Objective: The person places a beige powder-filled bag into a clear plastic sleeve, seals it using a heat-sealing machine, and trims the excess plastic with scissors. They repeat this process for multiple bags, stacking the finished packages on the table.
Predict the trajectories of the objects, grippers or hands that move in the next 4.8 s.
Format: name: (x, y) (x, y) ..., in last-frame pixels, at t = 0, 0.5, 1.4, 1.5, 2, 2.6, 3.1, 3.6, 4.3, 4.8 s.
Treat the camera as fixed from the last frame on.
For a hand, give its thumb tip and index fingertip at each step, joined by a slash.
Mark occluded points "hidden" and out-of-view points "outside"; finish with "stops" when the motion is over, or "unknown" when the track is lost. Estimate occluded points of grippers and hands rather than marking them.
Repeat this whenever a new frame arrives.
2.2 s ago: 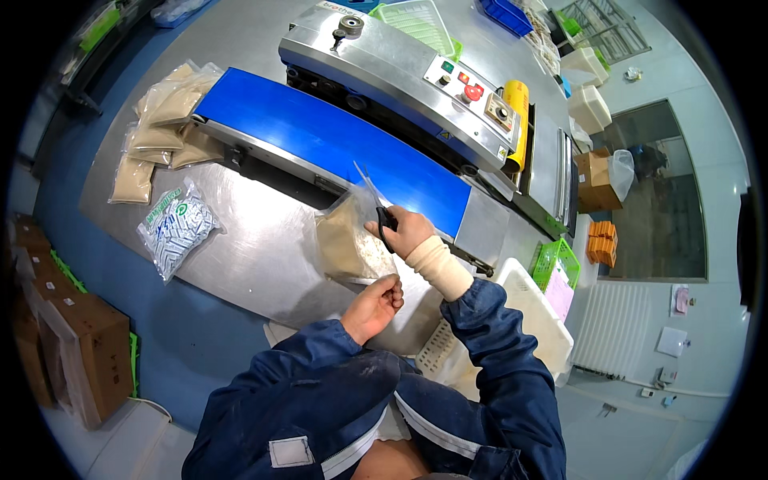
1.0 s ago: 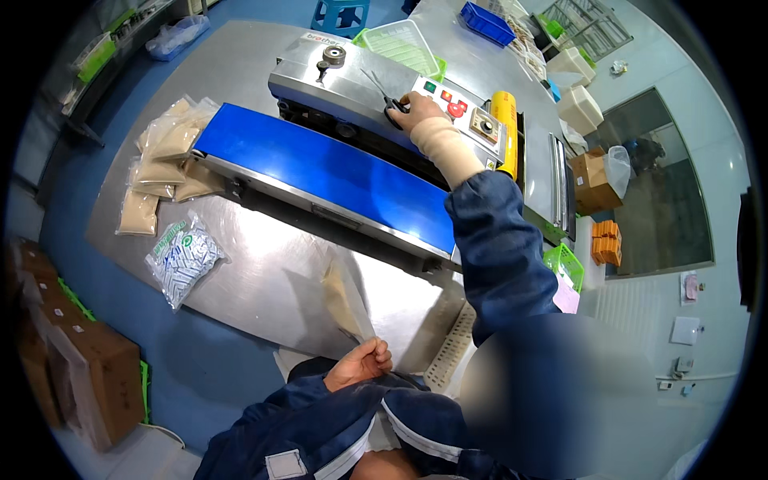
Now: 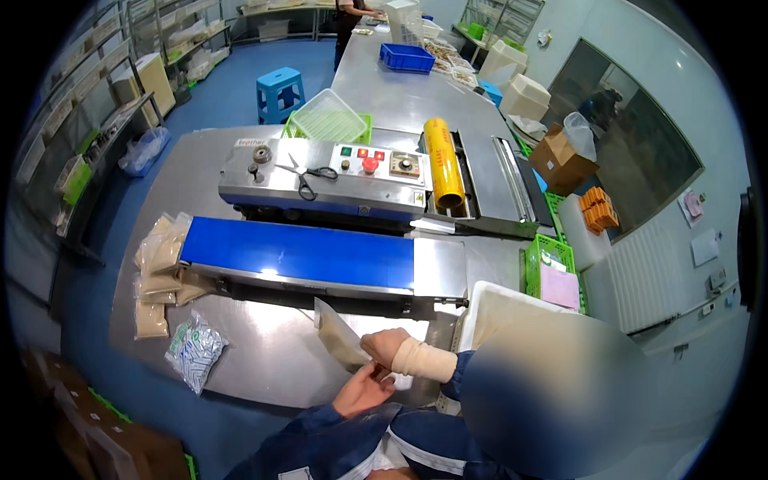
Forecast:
black-handled scissors: (302, 176) (302, 176) (302, 176) (302, 176) (302, 176) (308, 178) (315, 257) (325, 330) (350, 345) (366, 354)
clear bag of beige powder: (341, 337) (378, 324) (412, 268) (411, 269) (387, 278) (322, 301) (326, 310) (291, 365) (298, 373) (296, 369)
left hand: (374, 365)/(383, 366) (343, 315)/(344, 294) (383, 226)/(392, 229) unknown
right hand: (368, 347)/(375, 346) (413, 320)/(414, 315) (454, 254)/(447, 258) (455, 254)/(449, 259) (446, 236)/(442, 233) (325, 187)/(322, 175) (357, 199)/(353, 191) (353, 319)/(348, 319) (348, 339)/(341, 335) (358, 348)/(357, 343)

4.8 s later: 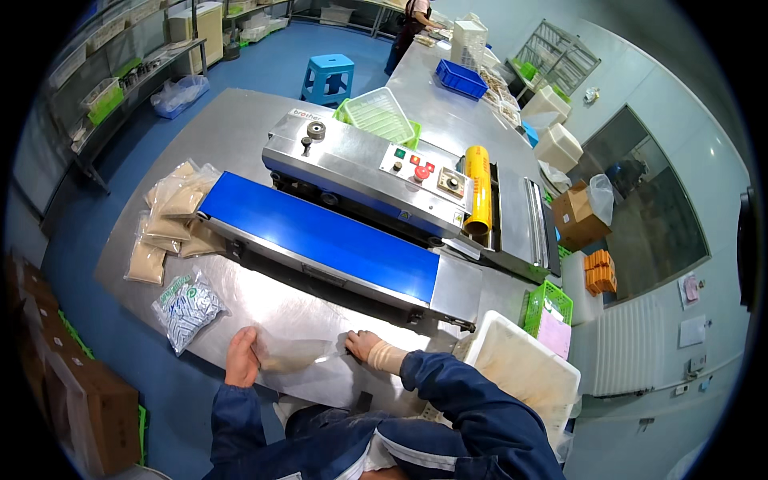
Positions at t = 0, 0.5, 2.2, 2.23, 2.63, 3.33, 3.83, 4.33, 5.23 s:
black-handled scissors: (358, 354) (347, 333) (365, 347) (365, 346) (363, 347) (376, 220) (371, 166) stops
clear bag of beige powder: (292, 354) (299, 337) (345, 351) (345, 351) (344, 354) (332, 359) (321, 388) (321, 375) (403, 282)
left hand: (251, 330)/(257, 329) (260, 318)/(267, 316) (327, 327)/(336, 325) (328, 327)/(336, 325) (330, 333)/(339, 330) (308, 339)/(316, 340) (279, 368)/(287, 369) (281, 344)/(291, 345) (405, 245)/(409, 246)
right hand: (352, 347)/(351, 341) (359, 345)/(347, 331) (375, 371)/(374, 345) (375, 371)/(374, 346) (371, 373)/(374, 349) (377, 242)/(384, 220) (369, 175)/(386, 163) (385, 235)/(375, 229) (464, 278)/(457, 281)

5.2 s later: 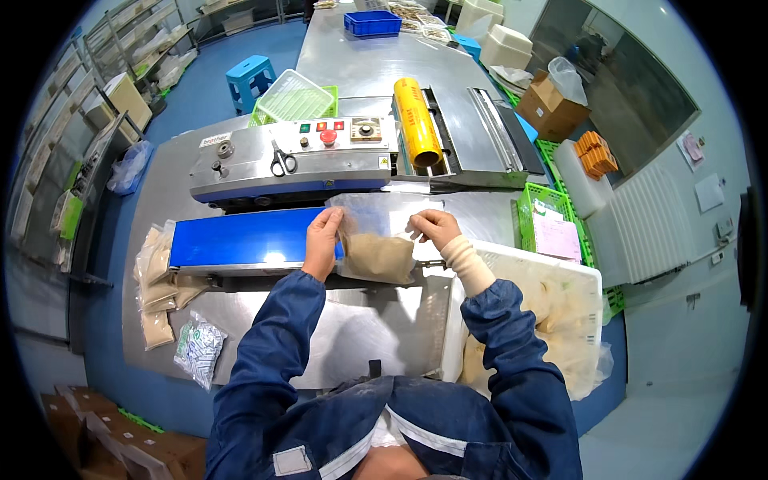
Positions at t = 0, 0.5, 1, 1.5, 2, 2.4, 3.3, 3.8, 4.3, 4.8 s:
clear bag of beige powder: (376, 242) (388, 241) (413, 250) (403, 240) (376, 243) (352, 246) (241, 241) stops
thin clear plastic strip: hidden hidden hidden hidden hidden hidden hidden (296, 304) (168, 363) hidden
left hand: (338, 213)/(345, 212) (355, 199)/(363, 202) (390, 200)/(398, 204) (377, 194)/(383, 195) (349, 197)/(354, 198) (324, 197)/(330, 199) (311, 301)/(313, 294) (308, 318)/(308, 314) (181, 365)/(178, 366) (166, 294)/(159, 287)
right hand: (413, 219)/(409, 224) (429, 208)/(426, 219) (455, 212)/(451, 224) (439, 200)/(438, 210) (412, 198)/(411, 208) (388, 199)/(388, 208) (462, 359)/(460, 354) (445, 363)/(453, 333) (453, 342)/(476, 308) (459, 341)/(480, 306)

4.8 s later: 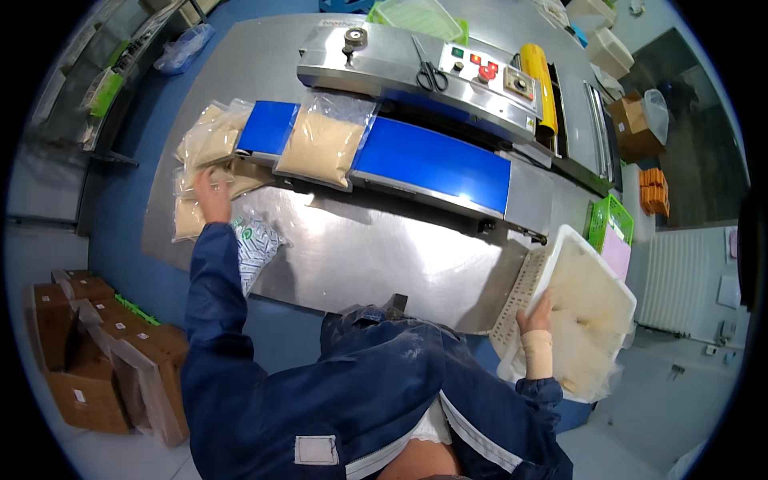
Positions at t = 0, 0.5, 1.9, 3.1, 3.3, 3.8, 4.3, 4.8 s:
clear bag of beige powder: (325, 142) (325, 142) (266, 125) (183, 91) (230, 102) stops
clear bag of beige powder: hidden hidden hidden hidden hidden (609, 386) (588, 375) (631, 373)
left hand: (222, 179)/(214, 170) (274, 98)/(263, 101) (217, 118)/(223, 115) (170, 114)/(164, 108) (224, 87)/(222, 74) (515, 298)/(525, 296) (579, 307)/(586, 305) (603, 318)/(609, 317)
right hand: (521, 314)/(550, 289) (521, 315)/(550, 291) (520, 310)/(550, 287) (523, 311)/(547, 293) (526, 304)/(545, 288) (536, 326)/(545, 313) (602, 380)/(600, 379) (646, 381)/(641, 379)

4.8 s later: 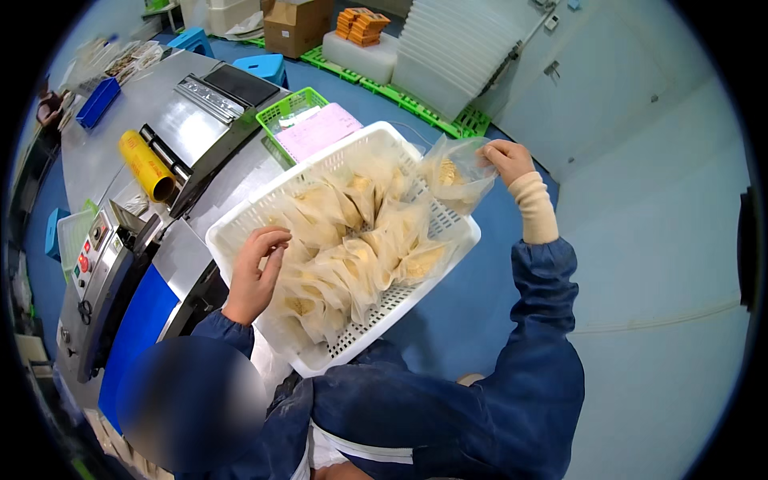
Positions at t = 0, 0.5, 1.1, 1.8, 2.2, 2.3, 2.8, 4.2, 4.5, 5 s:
clear bag of beige powder: (454, 175) (231, 204) (131, 300) (155, 309) (155, 304) (154, 306) (151, 307) (148, 314) stops
left hand: (279, 251)/(285, 237) (223, 212)/(226, 187) (109, 295)/(115, 290) (130, 313)/(137, 309) (123, 306)/(132, 301) (123, 306)/(132, 301) (143, 300)/(153, 300) (144, 311)/(154, 309) (130, 325)/(140, 319) (121, 331)/(132, 326)
right hand: (486, 149)/(480, 154) (250, 115)/(252, 124) (137, 235)/(138, 237) (154, 261)/(158, 265) (161, 250)/(165, 256) (164, 249)/(168, 252) (131, 284)/(125, 275) (153, 313)/(147, 301) (166, 294)/(169, 281) (174, 250)/(151, 241)

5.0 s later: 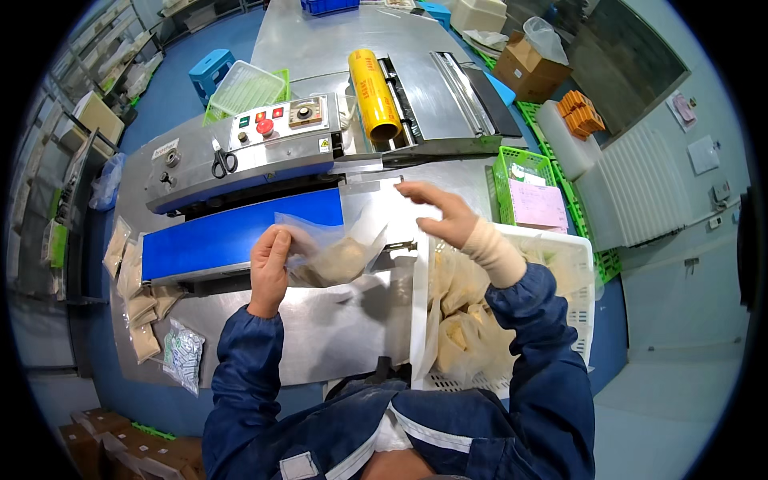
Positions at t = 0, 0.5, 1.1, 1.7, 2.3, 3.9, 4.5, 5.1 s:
clear bag of beige powder: (332, 250) (322, 235) (332, 232) (367, 233) (360, 220) (231, 256) stops
clear bag of beige powder: hidden hidden hidden hidden hidden (566, 290) (590, 285) (620, 275)
left hand: (283, 233)/(301, 240) (282, 216)/(297, 221) (289, 196)/(301, 204) (339, 186)/(346, 191) (321, 179)/(328, 182) (279, 256)/(284, 244) (358, 266)/(367, 263) (482, 280)/(489, 210)
right hand: (418, 221)/(399, 191) (361, 216)/(359, 212) (379, 198)/(376, 210) (411, 183)/(408, 197) (395, 172)/(396, 183) (608, 288)/(609, 291) (616, 287)/(608, 292) (662, 263)/(649, 264)

